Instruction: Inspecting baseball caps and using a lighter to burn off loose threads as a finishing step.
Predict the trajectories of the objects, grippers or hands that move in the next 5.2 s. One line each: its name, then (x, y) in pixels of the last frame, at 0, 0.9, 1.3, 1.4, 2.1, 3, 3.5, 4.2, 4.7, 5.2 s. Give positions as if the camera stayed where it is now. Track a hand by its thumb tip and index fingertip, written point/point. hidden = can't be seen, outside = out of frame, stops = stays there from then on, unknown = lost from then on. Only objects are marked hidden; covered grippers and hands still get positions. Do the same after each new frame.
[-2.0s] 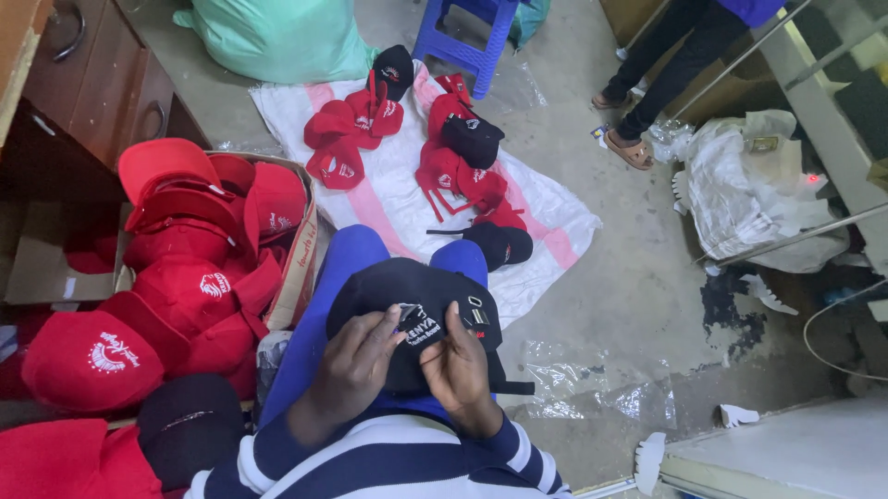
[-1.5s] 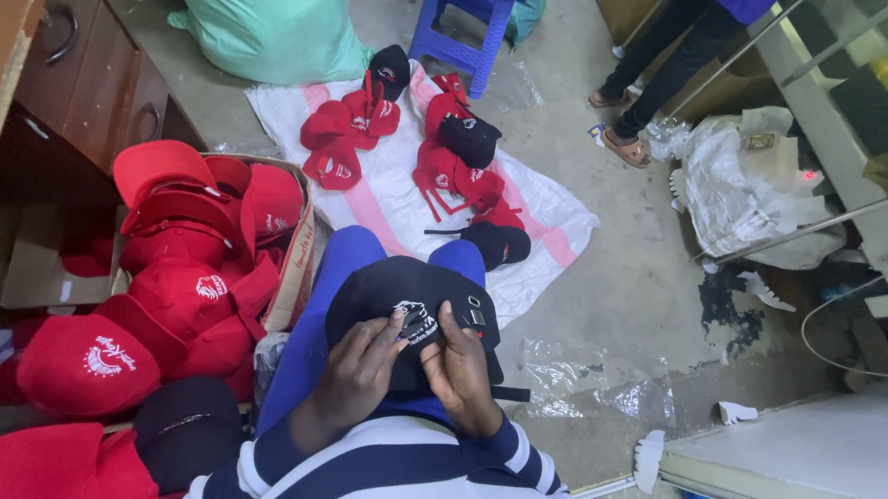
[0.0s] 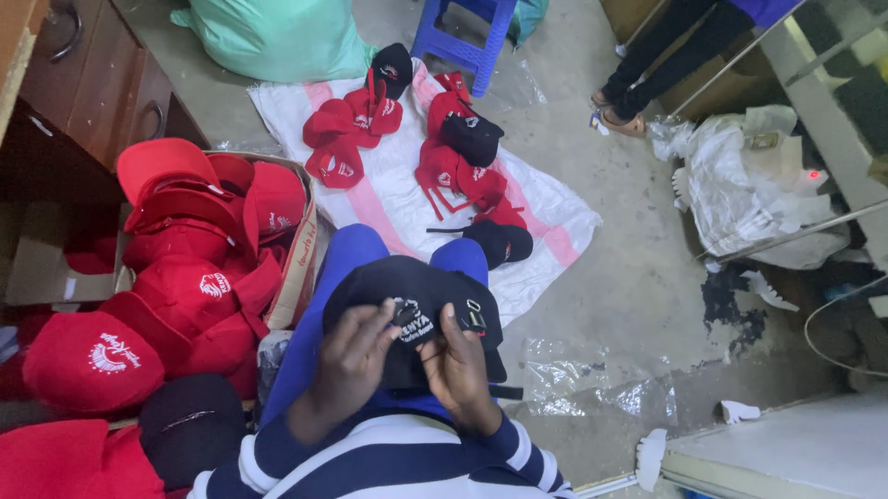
black cap with white Kenya logo: (408, 305) (414, 298) (411, 298) (409, 299) (407, 302) (404, 301) (394, 287) (400, 280) (381, 266) (372, 283)
small dark thread snips: (400, 319) (414, 338) (414, 334) (411, 340) (398, 335) (401, 336) (409, 374) (394, 375) (383, 376) hidden
left hand: (393, 333)/(392, 303) (406, 350)/(402, 318) (404, 349)/(401, 319) (408, 353)/(400, 322) (397, 344)/(394, 317) (398, 348)/(395, 321) (421, 387)/(431, 353) (388, 355)/(411, 330) (370, 374)/(392, 343) (317, 429)/(347, 421)
right hand: (453, 311)/(428, 329) (446, 308)/(436, 335) (447, 310)/(436, 334) (439, 311)/(429, 343) (433, 315)/(437, 345) (431, 316)/(434, 345) (415, 310)/(422, 323) (456, 276)/(420, 284) (471, 275)/(460, 283) (428, 306)/(417, 282)

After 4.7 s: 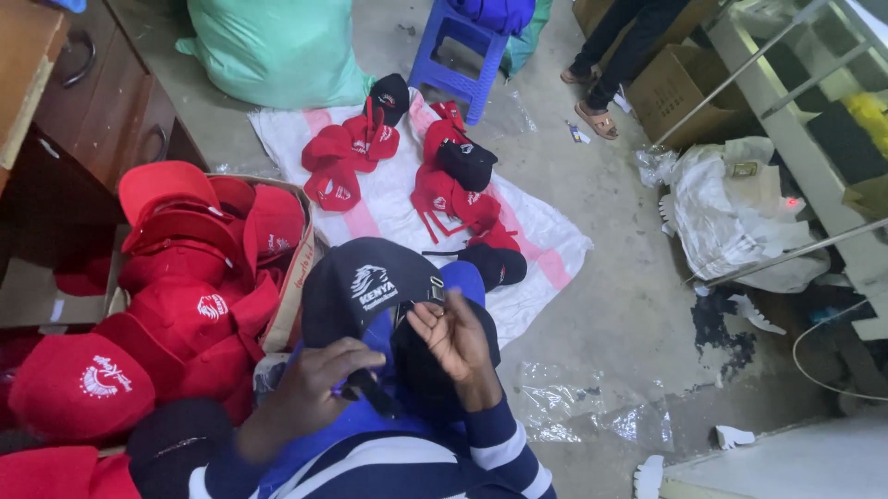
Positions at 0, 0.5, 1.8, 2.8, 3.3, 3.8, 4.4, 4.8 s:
black cap with white Kenya logo: (369, 284) (360, 302) (351, 295) (356, 285) (358, 293) (356, 292) (357, 289) (348, 297)
small dark thread snips: (372, 392) hidden (289, 349) (341, 354) (340, 358) (347, 353) (345, 355) (343, 360)
left hand: (359, 391)/(381, 358) (307, 444)/(336, 437) (327, 360)/(345, 345) (371, 353)/(367, 359) (375, 356)/(370, 359) (379, 352)/(366, 366) (376, 349)/(370, 346) (379, 360)/(379, 357)
right hand: (458, 291)/(447, 299) (416, 323)/(405, 300) (392, 338)/(384, 339) (405, 334)/(399, 340) (393, 342)/(395, 333) (391, 343)/(389, 329) (395, 340)/(396, 328) (384, 357)/(380, 341)

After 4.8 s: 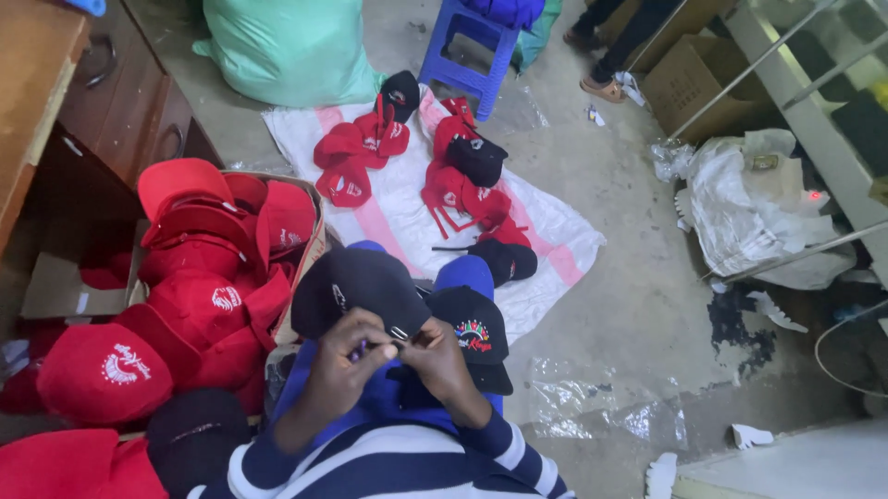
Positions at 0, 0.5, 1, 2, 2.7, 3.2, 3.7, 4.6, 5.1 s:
black cap with white Kenya logo: (361, 291) (367, 288) (389, 286) (396, 287) (390, 278) (379, 291) (385, 297) (401, 355) (362, 270)
small dark thread snips: (357, 352) (351, 350) (348, 344) (357, 334) (387, 352) (372, 341) (359, 345) (338, 306) hidden
left hand: (391, 353)/(391, 350) (388, 351)/(386, 352) (381, 350)/(375, 359) (382, 338)/(383, 338) (399, 343)/(397, 319) (397, 346)/(389, 349) (392, 341)/(382, 348) (356, 294)/(370, 282) (307, 294)/(296, 270)
right hand: (397, 351)/(393, 334) (401, 357)/(396, 301) (394, 351)/(397, 324) (396, 355)/(408, 334) (430, 302)/(420, 283) (440, 292)/(411, 285) (408, 357)/(416, 293) (441, 287)/(425, 282) (415, 308)/(421, 269)

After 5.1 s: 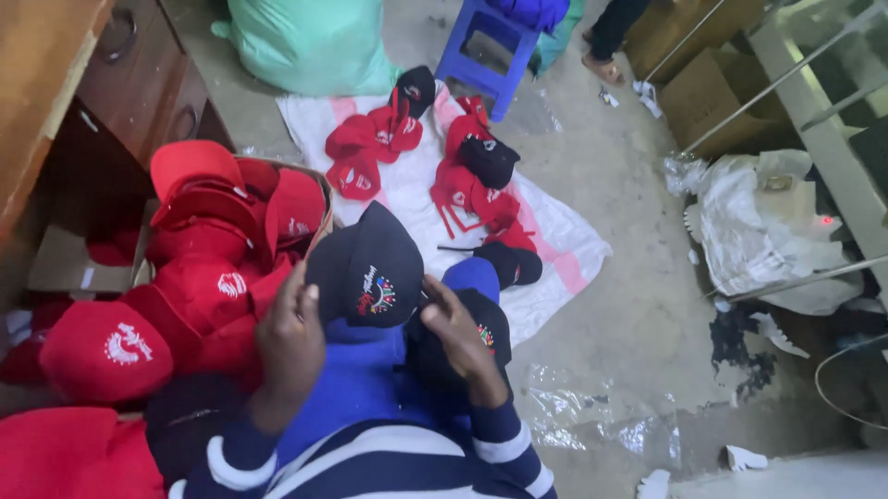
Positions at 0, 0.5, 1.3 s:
black cap with white Kenya logo: (368, 270) (386, 303) outside
left hand: (311, 291)/(303, 267) (313, 310)/(303, 282) (118, 318)/(110, 309)
right hand: (418, 311)/(425, 273) (443, 305)/(428, 290) (455, 323)/(441, 299)

